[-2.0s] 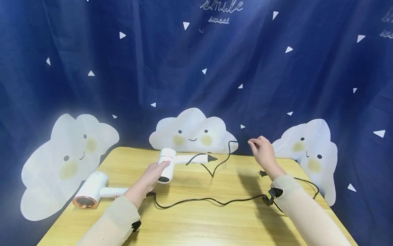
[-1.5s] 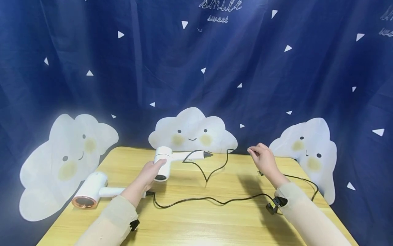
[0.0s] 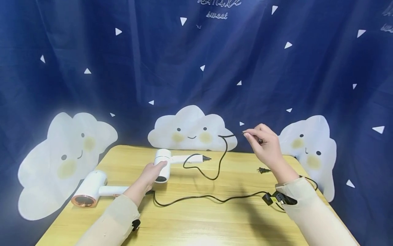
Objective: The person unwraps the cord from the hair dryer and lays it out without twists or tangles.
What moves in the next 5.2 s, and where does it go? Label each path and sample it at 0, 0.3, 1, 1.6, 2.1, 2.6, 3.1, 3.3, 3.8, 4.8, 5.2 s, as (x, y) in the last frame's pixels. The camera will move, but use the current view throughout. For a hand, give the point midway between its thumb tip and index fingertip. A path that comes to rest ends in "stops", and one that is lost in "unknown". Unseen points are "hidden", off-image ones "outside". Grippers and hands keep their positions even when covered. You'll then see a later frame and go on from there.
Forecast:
small white hair dryer: (168, 161) (168, 162) (167, 164) (163, 164) (158, 165) (149, 164) (142, 162) (139, 160) (134, 158) (127, 159) (127, 161)
black power cord: (219, 168) (221, 162) (223, 153) (225, 148) (227, 148) (228, 150) (228, 150) (228, 151) (228, 149) (231, 155) (231, 158)
left hand: (164, 165) (164, 166) (162, 168) (158, 168) (153, 169) (145, 168) (137, 166) (135, 165) (130, 162) (120, 162) (116, 162)
right hand: (245, 135) (249, 125) (260, 111) (269, 110) (270, 114) (277, 121) (284, 126) (288, 128) (295, 133) (302, 148) (302, 155)

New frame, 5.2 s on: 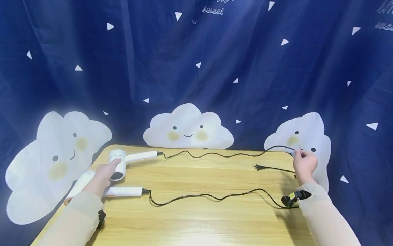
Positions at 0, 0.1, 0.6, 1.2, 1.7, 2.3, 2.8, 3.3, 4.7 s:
right hand: (298, 152) (298, 153) (295, 155) (290, 159) (285, 161) (282, 162) (279, 165) (275, 169) (271, 173)

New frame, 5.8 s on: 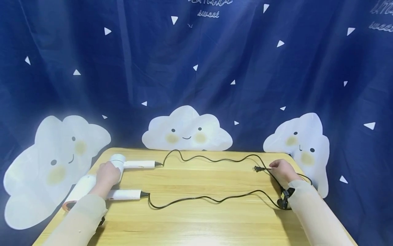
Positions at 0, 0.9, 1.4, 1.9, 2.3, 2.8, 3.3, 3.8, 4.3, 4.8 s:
right hand: (272, 169) (270, 172) (278, 166) (287, 173) (278, 174) (271, 173) (268, 176) (264, 177) (264, 177) unknown

